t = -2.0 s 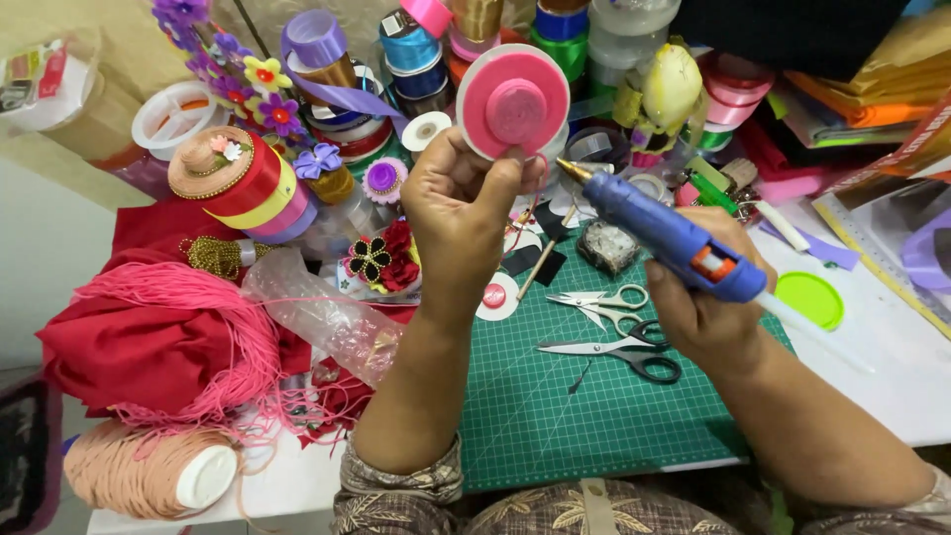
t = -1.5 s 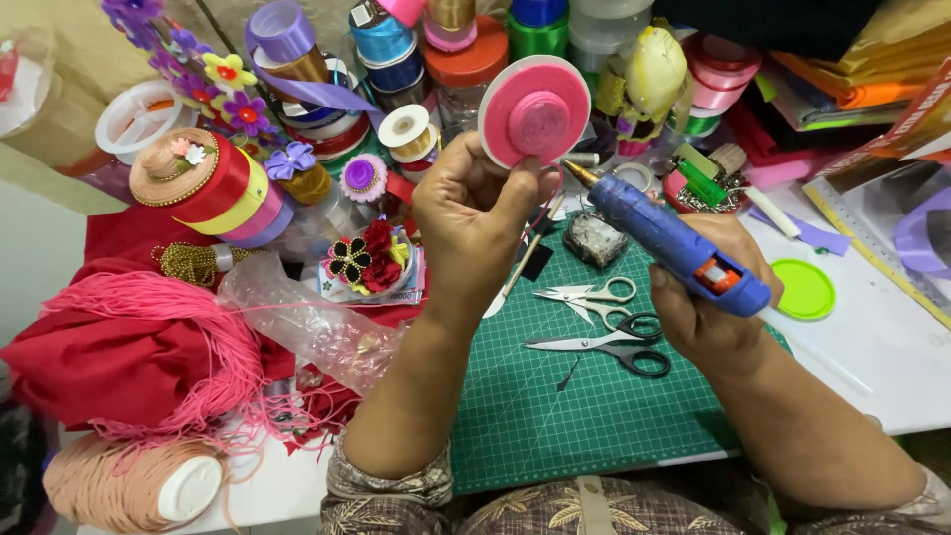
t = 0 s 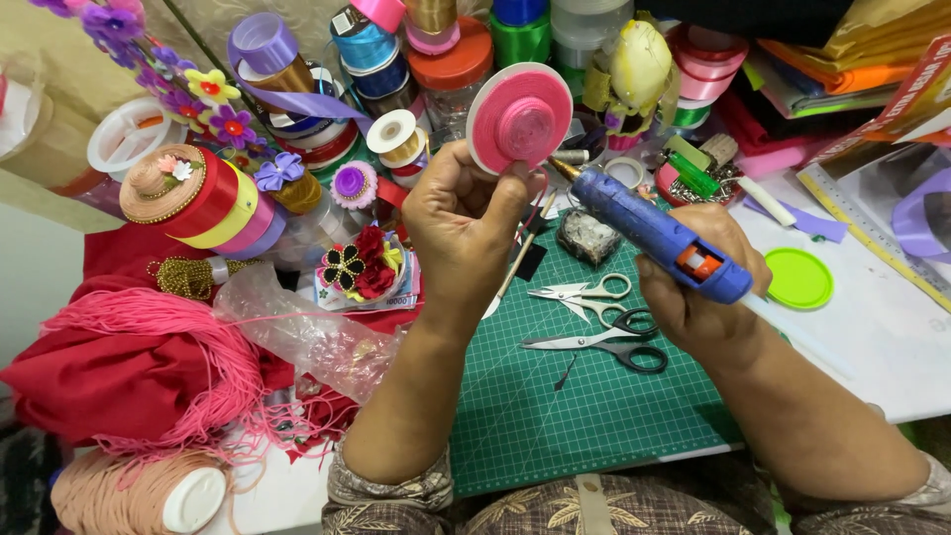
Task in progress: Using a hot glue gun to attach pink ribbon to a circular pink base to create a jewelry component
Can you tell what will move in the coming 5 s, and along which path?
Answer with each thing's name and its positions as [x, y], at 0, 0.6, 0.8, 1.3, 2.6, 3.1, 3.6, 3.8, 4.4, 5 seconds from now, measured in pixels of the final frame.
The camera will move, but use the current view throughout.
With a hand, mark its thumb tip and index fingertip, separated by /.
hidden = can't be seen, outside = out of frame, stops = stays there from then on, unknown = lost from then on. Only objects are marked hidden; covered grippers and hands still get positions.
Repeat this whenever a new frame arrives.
pink hat-shaped circular base: [520, 120] [520, 120] [522, 121] [520, 118] [544, 130] [559, 137] [568, 144] [568, 143] [489, 107] [423, 97]
blue hot glue gun: [658, 233] [659, 234] [652, 239] [676, 222] [711, 207] [720, 203] [723, 203] [723, 202] [682, 168] [647, 233]
left hand: [531, 167]/[518, 156] [533, 169]/[518, 159] [533, 168]/[518, 160] [523, 162]/[515, 152] [538, 172]/[534, 155] [551, 178]/[554, 173] [561, 184]/[563, 166] [559, 182]/[561, 170] [493, 153]/[489, 145] [436, 147]/[430, 135]
right hand: [650, 250]/[660, 234] [649, 252]/[659, 232] [644, 253]/[653, 239] [663, 244]/[675, 223] [692, 231]/[709, 209] [700, 232]/[718, 204] [701, 232]/[720, 203] [701, 232]/[718, 206] [672, 197]/[684, 223] [662, 259]/[649, 215]

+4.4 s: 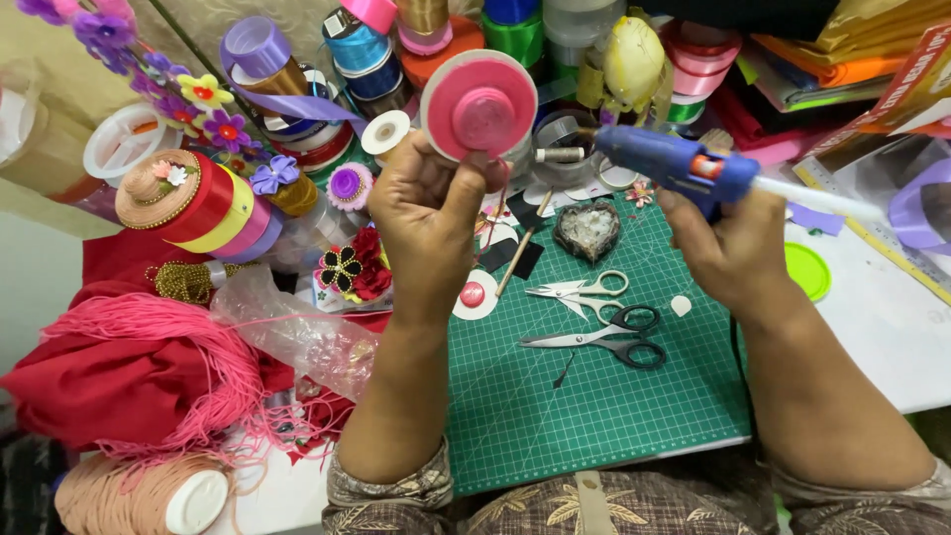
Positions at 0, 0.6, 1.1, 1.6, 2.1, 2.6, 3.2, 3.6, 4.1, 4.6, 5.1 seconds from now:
pink hat-shaped circular base: [478, 107] [412, 99] [419, 100] [415, 112] [457, 129] [467, 138] [479, 139] [498, 113] [475, 119] [476, 134] [483, 139]
blue hot glue gun: [676, 163] [635, 234] [548, 259] stops
thin pink ribbon cord: [499, 205] [499, 205] [499, 205] [465, 177] [505, 176] [516, 177] [521, 183] [537, 166] [511, 168] [521, 175] [526, 174]
left hand: [483, 154]/[479, 145] [426, 148]/[420, 136] [430, 156]/[410, 120] [419, 162]/[402, 124] [448, 179]/[440, 130] [455, 184]/[450, 134] [457, 182]/[456, 126] [497, 196]/[461, 98] [495, 171]/[385, 83] [492, 186]/[365, 85] [497, 191]/[376, 83]
right hand: [667, 193]/[679, 219] [658, 255]/[645, 211] [607, 223]/[623, 178] [492, 177]/[494, 170] [518, 166]/[529, 166] [524, 165]/[536, 161] [522, 169]/[535, 172] [541, 143]/[548, 151] [518, 170]/[528, 158] [530, 170]/[539, 168] [531, 162]/[540, 163]

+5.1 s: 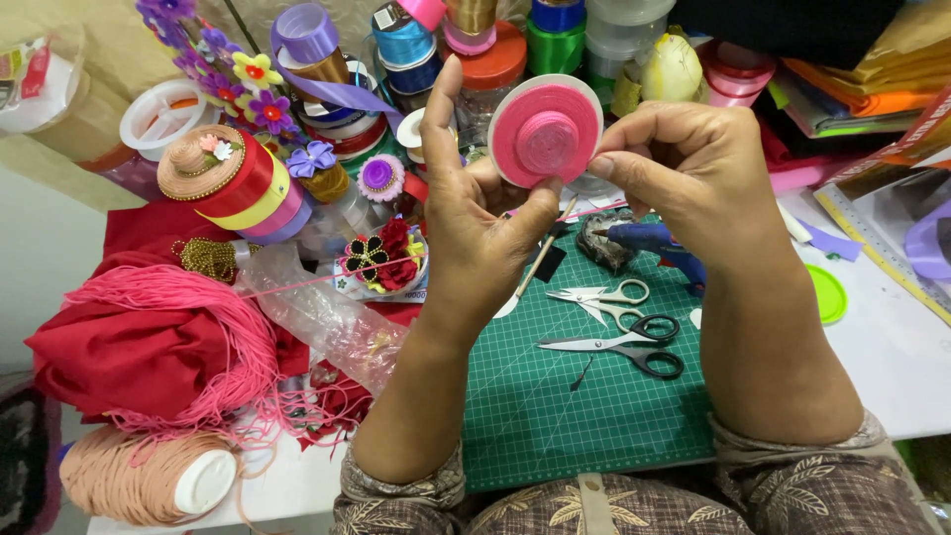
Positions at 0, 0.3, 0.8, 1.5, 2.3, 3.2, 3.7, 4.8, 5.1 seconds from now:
pink hat-shaped circular base: [545, 132] [547, 135] [545, 109] [557, 125] [566, 118] [557, 124] [560, 133] [550, 107] [552, 112]
left hand: [557, 183]/[449, 69] [562, 184]/[460, 63] [571, 163]/[441, 76] [555, 186]/[437, 67] [566, 176]/[452, 65] [552, 189]/[435, 64] [561, 194]/[453, 65] [569, 166]/[420, 80] [560, 168]/[408, 64]

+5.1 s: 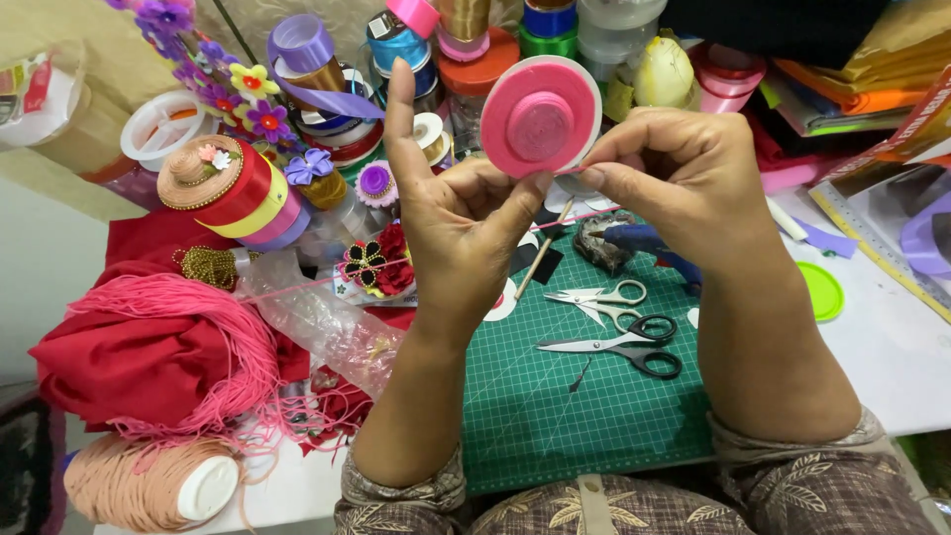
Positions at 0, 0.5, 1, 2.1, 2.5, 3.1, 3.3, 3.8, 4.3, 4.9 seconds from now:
pink hat-shaped circular base: [541, 117] [551, 140] [580, 98] [564, 111] [572, 102] [559, 115] [555, 115] [562, 117] [542, 135] [527, 115]
thin pink ribbon cord: [576, 174] [581, 183] [604, 152] [610, 162] [619, 154] [578, 166] [572, 175] [584, 167] [566, 182] [590, 223]
left hand: [549, 173]/[398, 74] [551, 193]/[428, 71] [585, 187]/[435, 71] [562, 176]/[416, 75] [420, 140]/[403, 121] [565, 174]/[487, 86] [554, 175]/[461, 82] [576, 209]/[446, 63] [547, 183]/[440, 68] [543, 164]/[520, 117]
right hand: [582, 171]/[584, 168] [579, 178]/[581, 167] [604, 139]/[621, 158] [572, 158]/[594, 180] [575, 154]/[592, 169] [568, 163]/[583, 179] [563, 171]/[580, 184] [576, 164]/[572, 164] [559, 178]/[568, 185] [628, 264]/[629, 217]

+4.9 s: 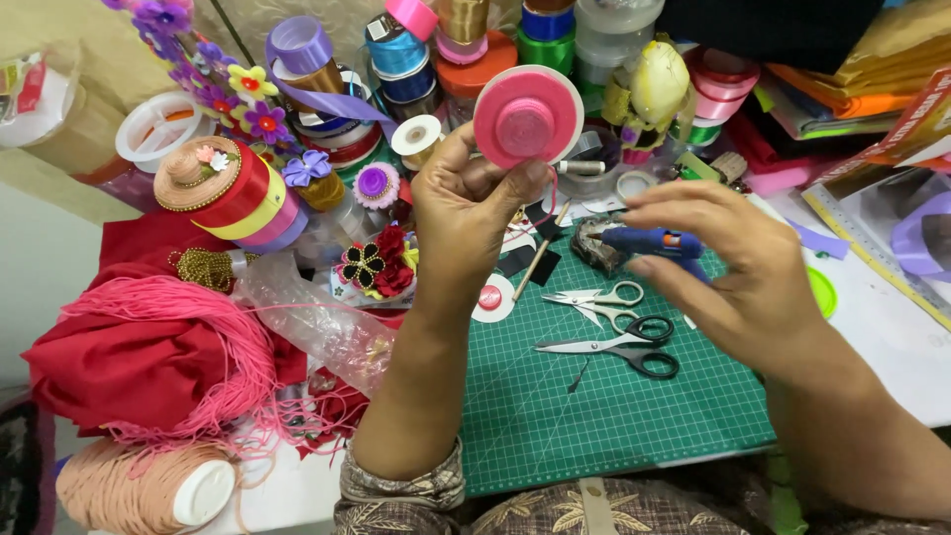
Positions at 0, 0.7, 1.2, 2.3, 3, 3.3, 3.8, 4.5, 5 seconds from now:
pink hat-shaped circular base: [528, 119] [527, 122] [556, 138] [593, 156] stops
blue hot glue gun: [654, 242] [659, 246] [736, 279] [709, 289] [706, 287] [721, 280] [730, 277] [758, 260] [733, 278]
left hand: [543, 167]/[520, 120] [524, 159]/[527, 138] [552, 178]/[551, 154] [589, 199]/[585, 173] stops
right hand: [627, 266]/[628, 219] [667, 285]/[676, 268] [715, 311]/[720, 292] [691, 307]/[704, 284] [689, 303]/[707, 287] [700, 301]/[720, 283] [706, 297]/[723, 289] [731, 286]/[757, 273] [707, 300]/[733, 284]

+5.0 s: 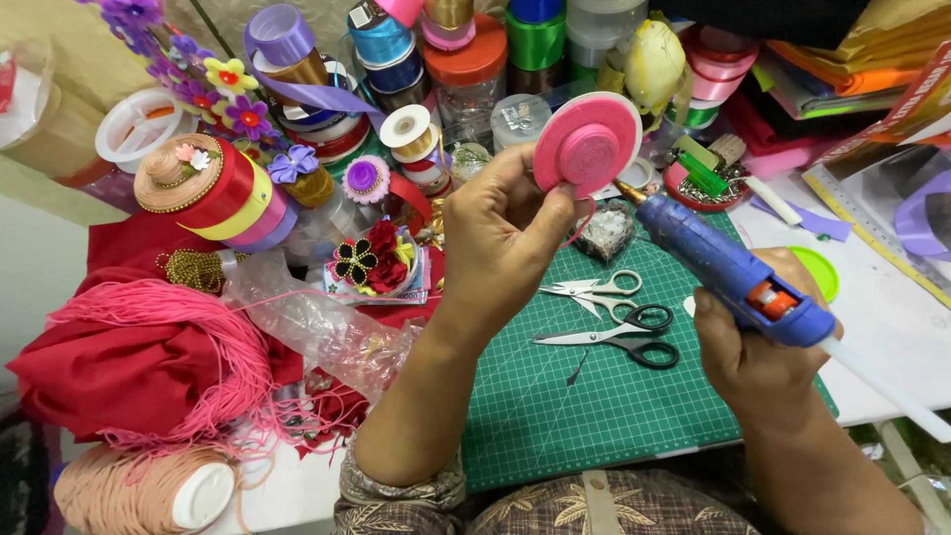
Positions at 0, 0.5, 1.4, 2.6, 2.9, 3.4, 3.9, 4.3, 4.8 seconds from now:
pink hat-shaped circular base: [587, 146] [590, 149] [606, 161] [527, 120] [519, 116] [486, 109] [528, 136] [538, 144] [543, 149]
blue hot glue gun: [733, 269] [746, 261] [782, 237] [661, 228] [641, 237] stops
thin pink ribbon cord: [585, 217] [585, 217] [585, 217] [585, 217] [585, 217] [527, 190] [570, 183] [576, 183] [580, 188]
left hand: [582, 188]/[580, 160] [590, 196]/[582, 160] [596, 205]/[600, 181] [521, 164]/[523, 141] [522, 167]/[513, 127] [499, 155]/[485, 128] [530, 183]/[521, 141] [543, 189]/[531, 147] [547, 198]/[535, 157]
right hand: [706, 291]/[733, 273] [722, 285]/[745, 270] [749, 269]/[788, 244] [668, 256]/[672, 215] [842, 235]/[921, 200] [523, 217]/[515, 197] [586, 179]/[585, 176] stops

